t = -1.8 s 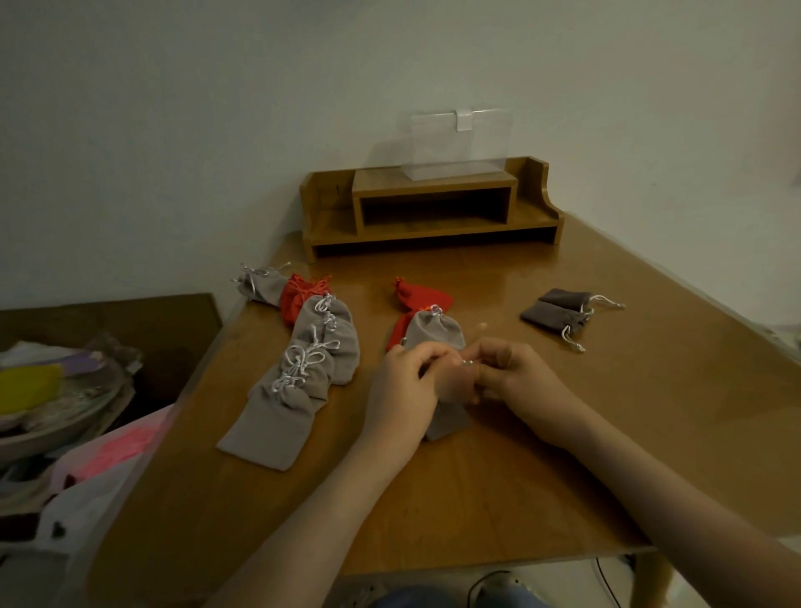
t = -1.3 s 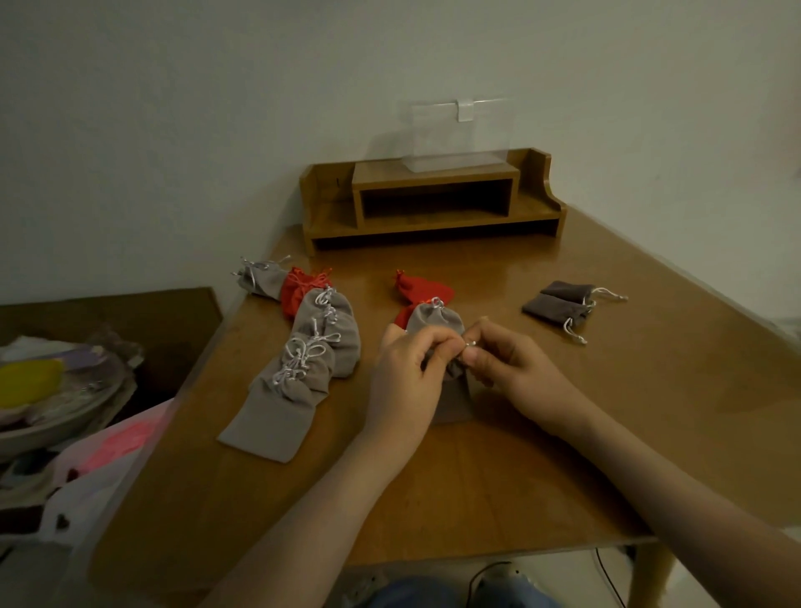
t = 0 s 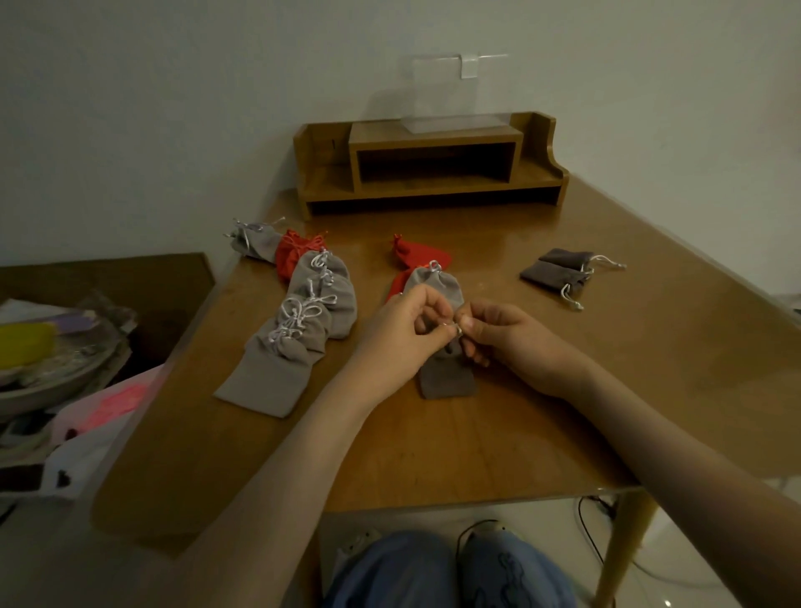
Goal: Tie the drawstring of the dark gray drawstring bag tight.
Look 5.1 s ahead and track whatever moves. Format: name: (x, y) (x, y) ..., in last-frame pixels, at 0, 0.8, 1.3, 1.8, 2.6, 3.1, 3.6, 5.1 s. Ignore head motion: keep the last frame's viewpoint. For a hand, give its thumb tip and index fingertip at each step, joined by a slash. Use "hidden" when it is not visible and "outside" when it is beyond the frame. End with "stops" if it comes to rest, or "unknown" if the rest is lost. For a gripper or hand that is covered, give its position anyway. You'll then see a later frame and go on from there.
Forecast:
small dark gray drawstring bag: (447, 371) (448, 364) (456, 370) (454, 360) (455, 363) (456, 360) (449, 354) (449, 351)
left hand: (457, 325)/(451, 317) (449, 311)/(458, 305) (459, 323)/(458, 320) (445, 313)/(446, 307) (448, 317)/(450, 305) (452, 313)/(453, 300) (442, 312)/(442, 293) (443, 304)/(437, 301)
right hand: (456, 324)/(454, 336) (456, 317)/(448, 326) (457, 318)/(460, 330) (458, 304)/(450, 330) (455, 315)/(454, 332) (455, 320)/(451, 326) (456, 313)/(452, 325) (458, 311)/(453, 315)

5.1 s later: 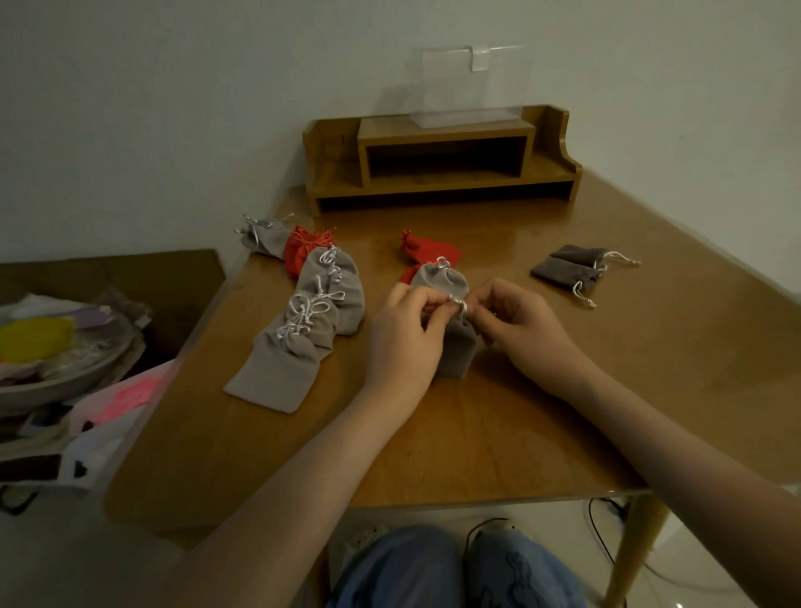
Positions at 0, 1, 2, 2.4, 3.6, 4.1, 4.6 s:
small dark gray drawstring bag: (457, 349) (460, 351) (435, 328) (408, 305) stops
small dark gray drawstring bag: (562, 273) (562, 273) (562, 273) (551, 273) (473, 303) (506, 322) (520, 332)
left hand: (452, 301)/(446, 298) (454, 302)/(447, 298) (424, 302)/(405, 283) (506, 283)/(504, 281) (437, 250)/(468, 261) (470, 273)/(484, 286) (488, 282)/(501, 281)
right hand: (467, 308)/(462, 312) (468, 306)/(460, 313) (476, 295)/(469, 265) (571, 285)/(577, 278) (523, 290)/(517, 297) (520, 270)/(514, 276) (511, 289)/(490, 277)

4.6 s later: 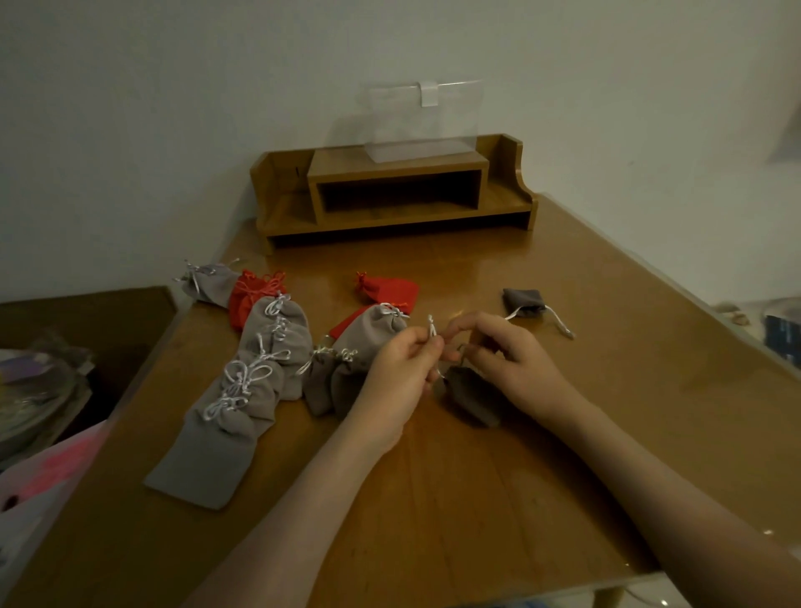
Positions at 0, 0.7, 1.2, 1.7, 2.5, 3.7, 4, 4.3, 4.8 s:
small dark gray drawstring bag: (473, 396) (474, 394) (445, 399) (459, 395) (430, 378) (454, 404) (461, 412) stops
left hand: (440, 337)/(453, 336) (437, 337)/(441, 335) (435, 341)/(434, 340) (460, 341)/(463, 357) (424, 323)/(440, 322) (440, 345)/(450, 372) (451, 355)/(457, 377) (456, 352)/(458, 367) (443, 346)/(449, 378)
right hand: (464, 345)/(440, 334) (443, 353)/(436, 357) (449, 344)/(445, 352) (455, 336)/(440, 341) (445, 344)/(445, 371) (451, 356)/(445, 358) (450, 361)/(439, 343) (447, 362)/(436, 348) (449, 355)/(428, 344)

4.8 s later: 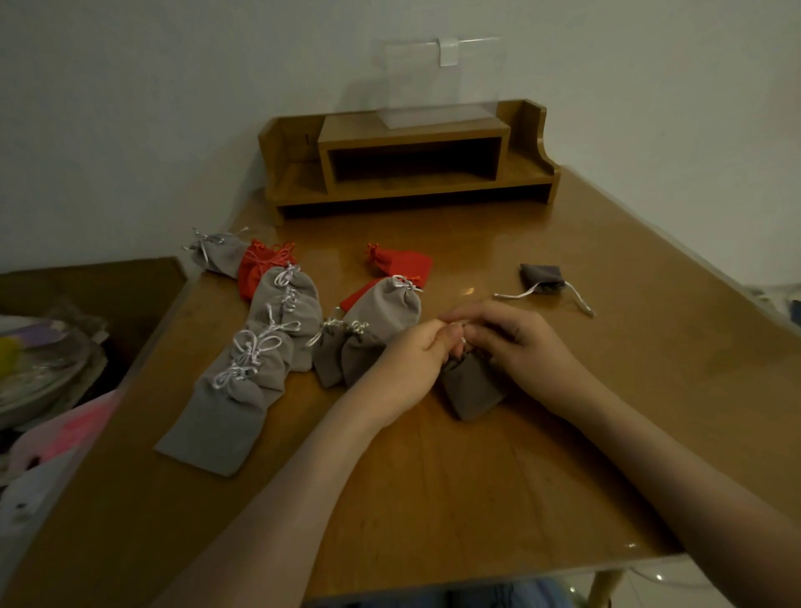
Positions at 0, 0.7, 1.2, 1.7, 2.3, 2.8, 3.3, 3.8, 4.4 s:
small dark gray drawstring bag: (473, 386) (470, 386) (476, 378) (464, 383) (462, 375) (473, 363) (486, 366) (471, 379) (470, 372)
left hand: (458, 320)/(464, 353) (469, 315)/(466, 349) (461, 312)/(461, 334) (452, 314)/(454, 322) (452, 304)/(458, 307) (456, 308)/(477, 312) (463, 318)/(479, 318) (456, 325)/(460, 307) (457, 316)/(454, 304)
right hand: (464, 330)/(442, 317) (466, 320)/(462, 328) (469, 318)/(466, 325) (454, 335)/(453, 328) (455, 328)/(451, 338) (464, 335)/(451, 335) (465, 327)/(448, 335) (462, 314)/(453, 337) (464, 326)/(458, 335)

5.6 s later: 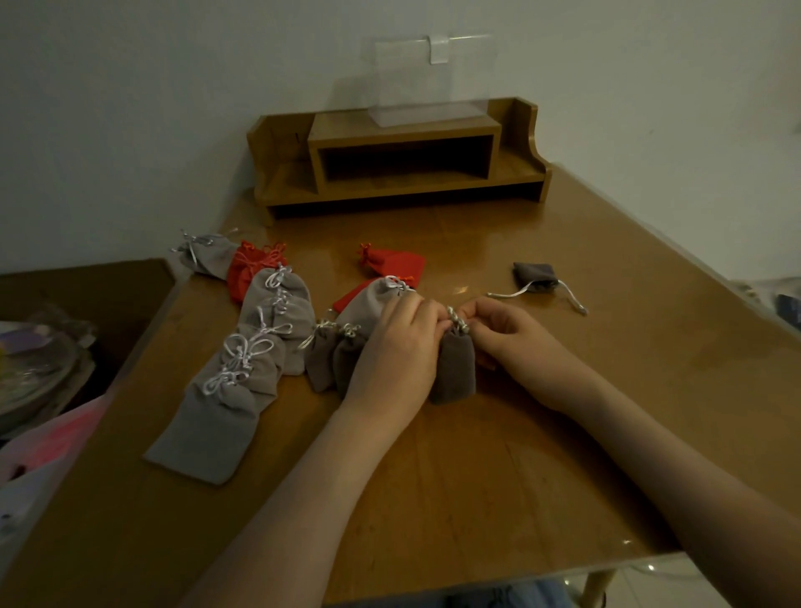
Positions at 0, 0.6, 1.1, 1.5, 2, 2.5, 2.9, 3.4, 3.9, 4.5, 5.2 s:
small dark gray drawstring bag: (454, 367) (462, 357) (423, 359) hidden hidden hidden hidden hidden hidden hidden hidden
small dark gray drawstring bag: (534, 276) (534, 276) (533, 276) (537, 282) (491, 311) (444, 335) (444, 356) (431, 347) (434, 344) (459, 344) (457, 351)
left hand: (445, 316)/(440, 321) (439, 313)/(441, 320) (412, 323)/(392, 292) (445, 328)/(459, 303) (456, 327)/(468, 315) (430, 294)/(422, 299) (420, 293)/(440, 311) (386, 276)/(412, 291) (408, 287)/(434, 300) (448, 295)/(455, 291) (452, 301)/(460, 309)
right hand: (456, 321)/(449, 330) (473, 311)/(470, 320) (516, 314)/(533, 261) (536, 298)/(540, 273) (488, 302)/(485, 310) (462, 339)/(437, 321) (459, 322)/(453, 328) (471, 314)/(475, 331) (490, 294)/(481, 303) (455, 318)/(453, 317) (464, 315)/(458, 320)

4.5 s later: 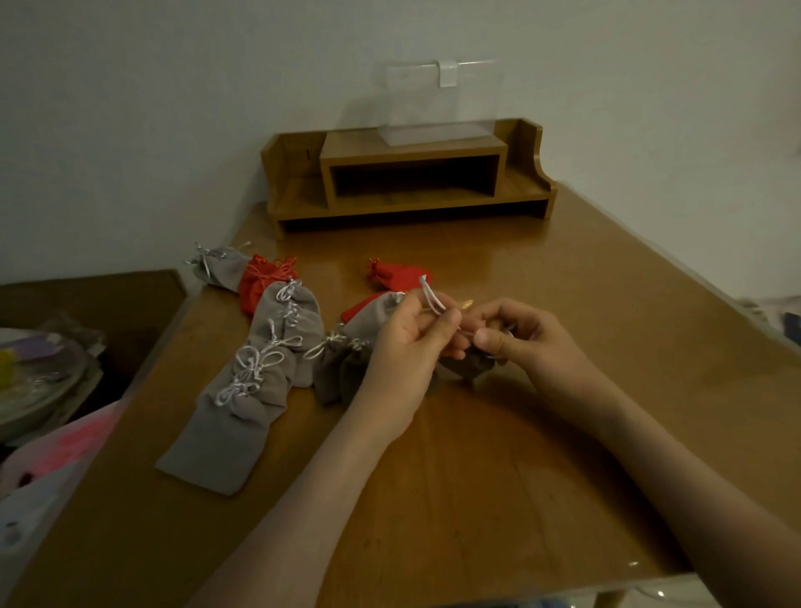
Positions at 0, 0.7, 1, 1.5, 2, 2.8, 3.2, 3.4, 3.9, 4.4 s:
small dark gray drawstring bag: (468, 360) (466, 367) (465, 360) (460, 370) (455, 359) (463, 387) (467, 386) (470, 392) (474, 393) (480, 377)
left hand: (457, 311)/(464, 307) (460, 317)/(468, 324) (454, 315)/(471, 315) (461, 325)/(471, 326) (452, 317)/(467, 314) (458, 329)/(470, 340) (449, 332)/(457, 352) (451, 338)/(455, 359) (458, 334)/(463, 358) (459, 329)/(477, 336)
right hand: (463, 334)/(461, 332) (473, 331)/(466, 335) (480, 329)/(457, 318) (464, 332)/(449, 323) (465, 329)/(468, 343) (477, 316)/(477, 347) (469, 347)/(456, 353) (464, 350)/(454, 348) (460, 350)/(461, 346) (466, 336)/(472, 323)

